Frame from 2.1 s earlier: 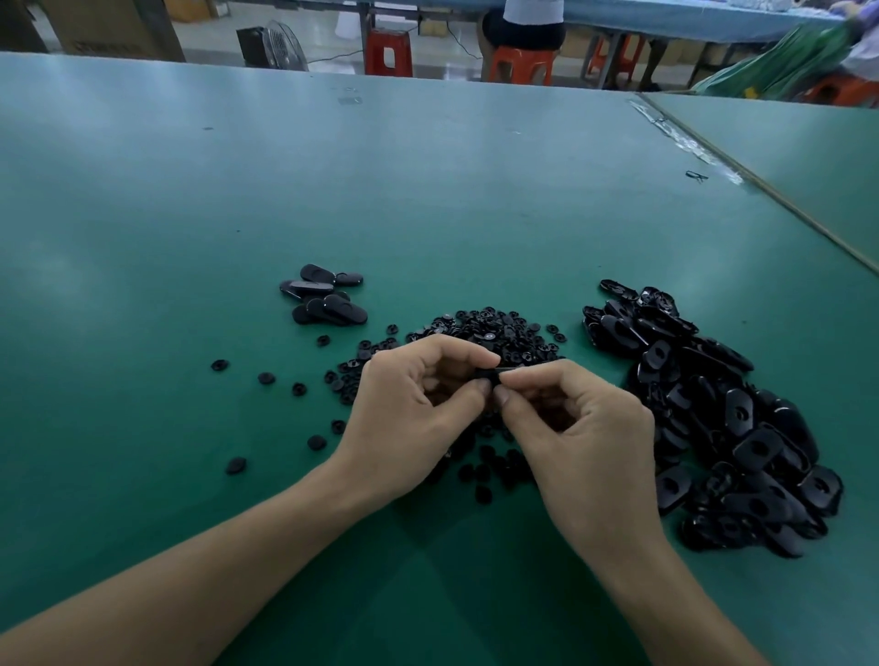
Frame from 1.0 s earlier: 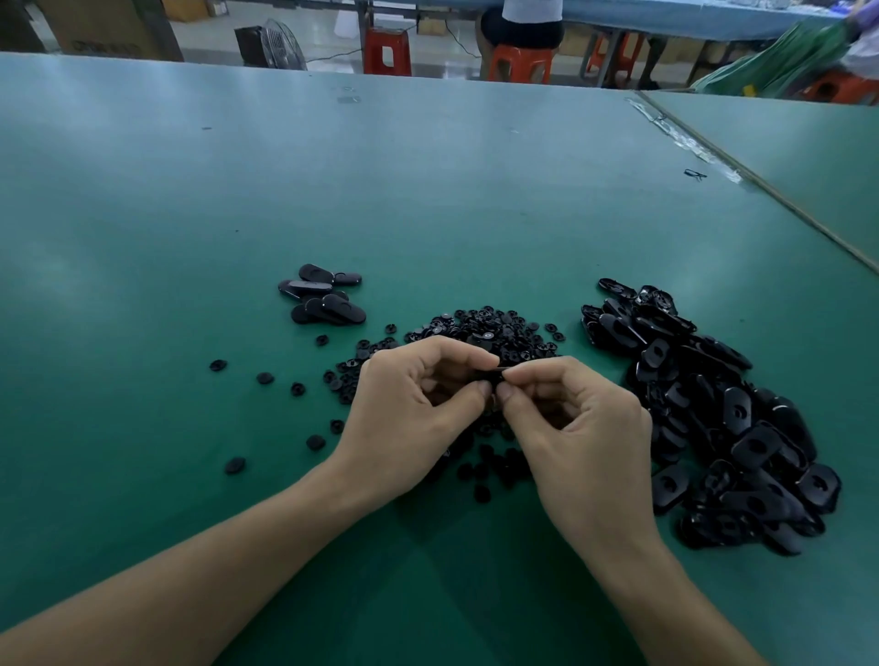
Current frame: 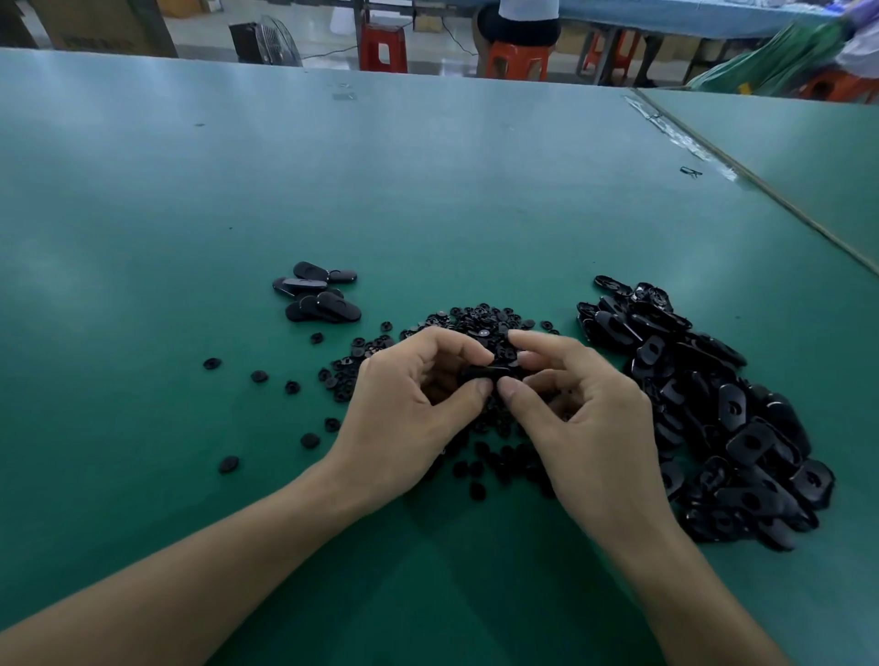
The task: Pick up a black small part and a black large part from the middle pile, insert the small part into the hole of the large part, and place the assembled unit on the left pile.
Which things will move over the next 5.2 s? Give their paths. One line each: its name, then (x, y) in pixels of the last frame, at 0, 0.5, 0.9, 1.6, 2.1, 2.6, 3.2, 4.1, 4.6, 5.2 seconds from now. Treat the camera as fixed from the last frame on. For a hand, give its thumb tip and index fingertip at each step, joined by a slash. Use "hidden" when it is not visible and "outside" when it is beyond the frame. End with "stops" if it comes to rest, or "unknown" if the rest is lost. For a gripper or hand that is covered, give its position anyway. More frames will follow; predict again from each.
black oblong plastic part: (490, 371) (491, 378) (492, 379) (377, 282) (332, 303) (347, 310) stops
black oblong plastic part: hidden hidden hidden hidden (595, 387) (592, 360) (500, 366) (475, 358) stops
left hand: (490, 384)/(488, 360) (499, 388)/(498, 359) (495, 393)/(496, 367) (372, 279)/(374, 262) (339, 292)/(330, 280) (478, 352)/(473, 357) (491, 381)/(492, 373) (457, 355)/(463, 345) (460, 361)/(466, 345) (462, 363)/(467, 347)
right hand: (503, 382)/(499, 343) (505, 390)/(506, 381) (505, 388)/(507, 382) (607, 377)/(611, 356) (587, 389)/(603, 374) (587, 367)/(584, 343) (504, 380)/(507, 362) (470, 420)/(479, 411) (474, 417)/(479, 412) (505, 394)/(501, 403)

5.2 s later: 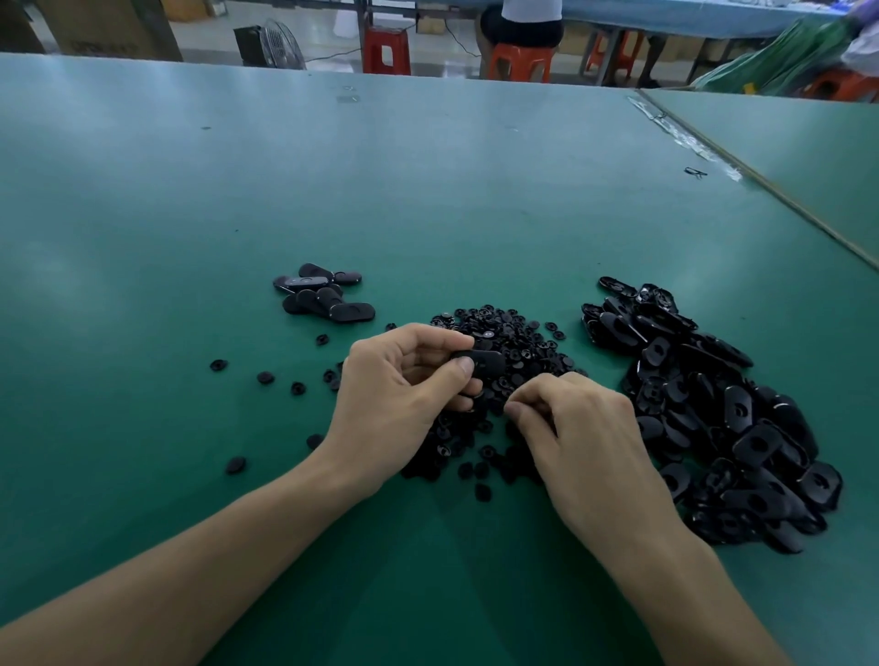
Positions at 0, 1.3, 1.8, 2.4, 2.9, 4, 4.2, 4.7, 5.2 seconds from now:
black oblong plastic part: (479, 363) (495, 374) (493, 372) (494, 371) (497, 371) (495, 377) (494, 378) (479, 374) (490, 377)
small black round insert: (512, 423) (521, 372) (516, 372) (511, 370) hidden hidden hidden hidden hidden
left hand: (467, 364)/(472, 349) (477, 378)/(484, 360) (477, 379)/(482, 364) (484, 378)/(486, 363) (485, 380)/(487, 362) (491, 391)/(498, 368) (492, 392)/(501, 371) (487, 385)/(492, 361) (495, 392)/(494, 363)
right hand: (510, 395)/(506, 404) (517, 379)/(512, 364) (513, 378)/(516, 372) (507, 381)/(508, 366) (513, 381)/(516, 359) (504, 389)/(505, 388) (499, 389)/(504, 391) (493, 391)/(483, 372) (505, 394)/(501, 373)

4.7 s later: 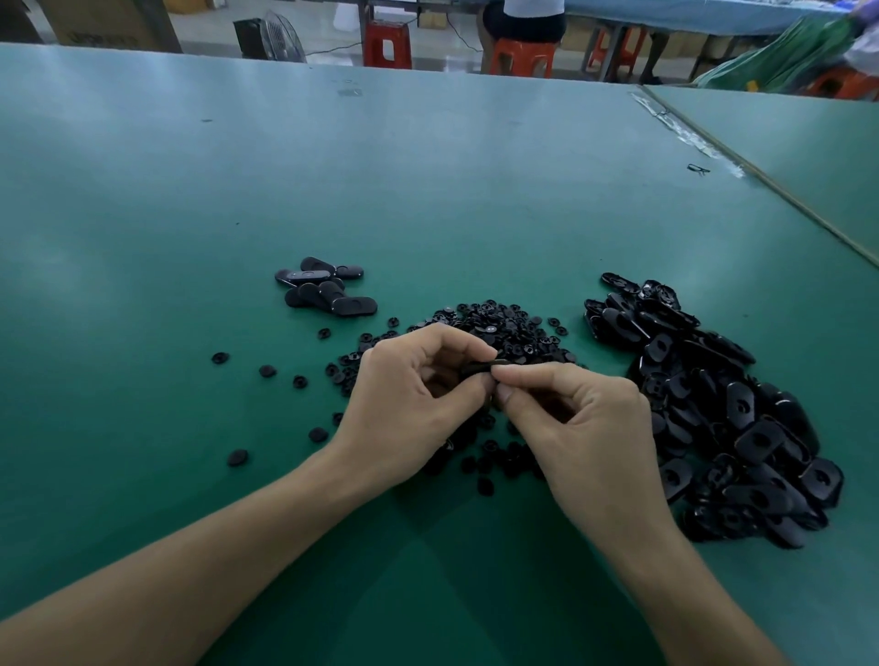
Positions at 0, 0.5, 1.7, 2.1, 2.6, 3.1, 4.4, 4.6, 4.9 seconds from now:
black oblong plastic part: (483, 368) (494, 371) (497, 377) (493, 379) (397, 287) (328, 283) (344, 292) stops
left hand: (491, 380)/(496, 356) (499, 387)/(497, 358) (503, 391)/(506, 357) (495, 392)/(497, 373) (387, 281)/(389, 268) (335, 279)/(323, 273) (494, 367)/(488, 354) (497, 365)/(490, 359) (509, 380)/(493, 343)
right hand: (497, 386)/(487, 366) (508, 389)/(505, 367) (507, 389)/(510, 383) (504, 392)/(502, 377) (578, 376)/(566, 354) (604, 405)/(582, 371) (506, 376)/(511, 362) (516, 370)/(519, 359) (515, 371)/(518, 355)

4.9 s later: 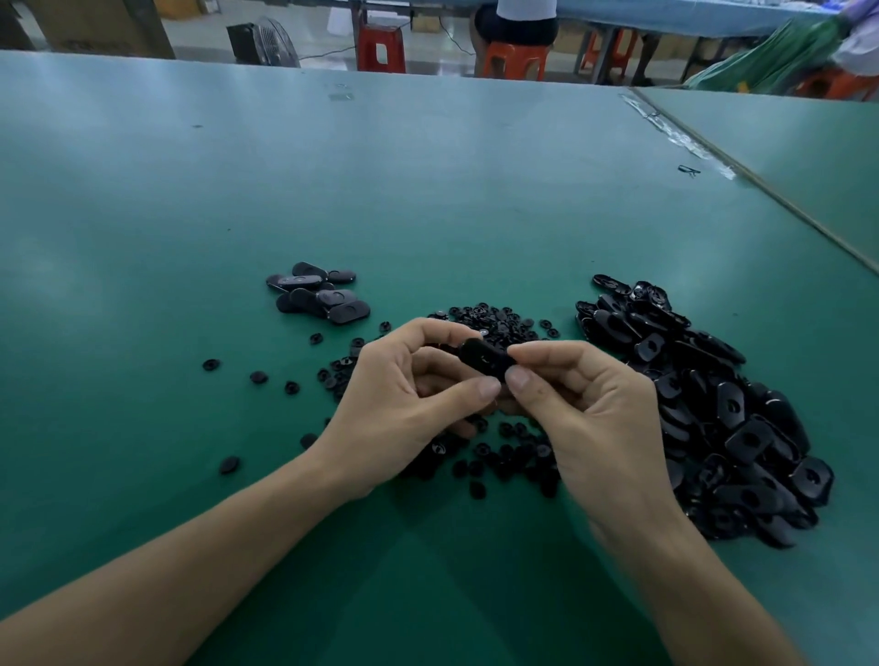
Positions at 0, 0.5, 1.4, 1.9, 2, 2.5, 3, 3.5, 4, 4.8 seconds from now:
black oblong plastic part: (486, 358) (443, 336) (475, 355) (481, 370) (482, 373) (485, 377) (483, 384) (476, 387) (465, 379) (484, 376)
left hand: (498, 384)/(482, 347) (452, 342)/(450, 349) (470, 368)/(468, 345) (473, 375)/(491, 351) (474, 377)/(491, 353) (485, 391)/(496, 362) (482, 392)/(499, 364) (482, 395)/(495, 371) (483, 390)/(486, 368) (491, 391)/(495, 362)
right hand: (504, 375)/(506, 359) (468, 421)/(476, 412) (511, 377)/(493, 367) (499, 385)/(492, 370) (500, 384)/(490, 367) (499, 386)/(488, 375) (493, 396)/(490, 390) (488, 392)/(488, 395) (492, 395)/(472, 373) (495, 395)/(495, 371)

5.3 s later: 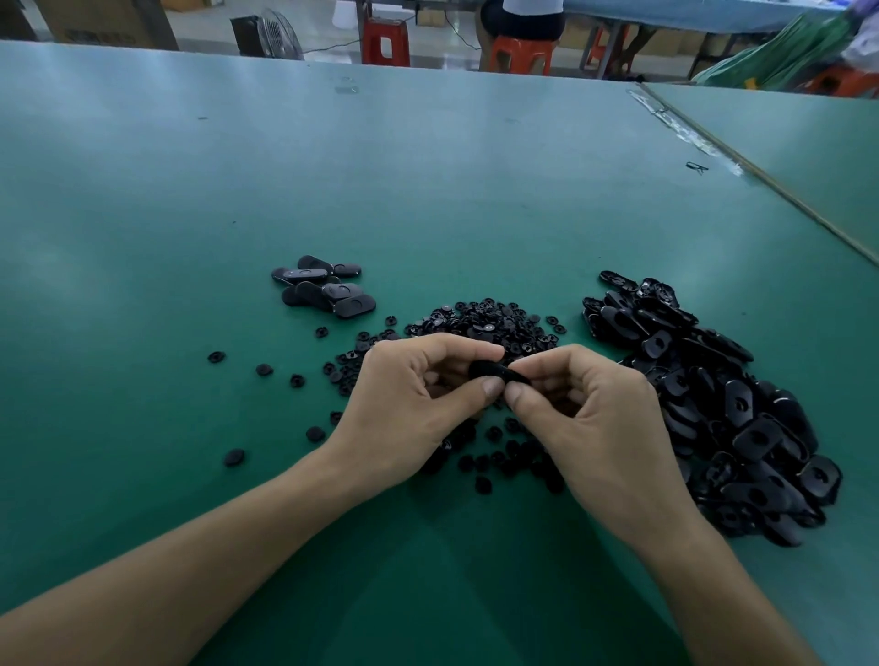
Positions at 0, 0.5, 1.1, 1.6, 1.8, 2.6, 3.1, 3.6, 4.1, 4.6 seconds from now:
black oblong plastic part: (499, 372) (495, 377) (371, 288) (330, 300) (338, 302) stops
black oblong plastic part: hidden hidden hidden hidden (603, 350) (461, 341) (460, 345) (459, 344) (469, 350) (471, 355)
left hand: (497, 385)/(507, 352) (492, 387)/(500, 366) (368, 276)/(364, 268) (336, 268)/(322, 256) (383, 275)/(382, 279) (451, 333)/(448, 328) (448, 344)/(458, 321) (448, 343)/(453, 326) (453, 349)/(452, 336) (461, 358)/(463, 346)
right hand: (504, 388)/(509, 377) (503, 391)/(503, 378) (625, 389)/(618, 362) (640, 364)/(624, 341) (624, 343)/(604, 327) (510, 348)/(504, 341) (482, 375)/(479, 365) (494, 353)/(493, 364) (511, 351)/(496, 338) (487, 362)/(480, 356)

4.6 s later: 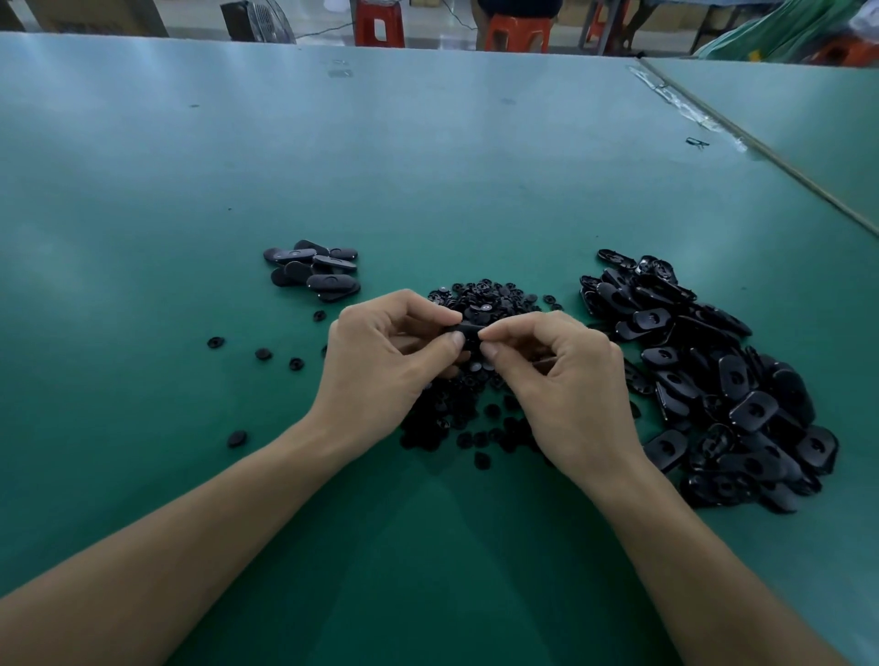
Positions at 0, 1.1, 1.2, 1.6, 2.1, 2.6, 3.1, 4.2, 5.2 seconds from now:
left hand: (459, 339)/(460, 326) (473, 355)/(473, 330) (472, 354)/(473, 328) (470, 348)/(475, 322) (467, 342)/(467, 314) (462, 338)/(469, 317) (478, 349)/(489, 299) (472, 341)/(474, 322) (467, 337)/(469, 317)
right hand: (485, 342)/(478, 336) (480, 347)/(477, 343) (481, 347)/(474, 343) (483, 342)/(479, 337) (494, 332)/(492, 332) (491, 332)/(489, 331) (490, 325)/(480, 307) (478, 341)/(484, 334) (474, 348)/(474, 331)

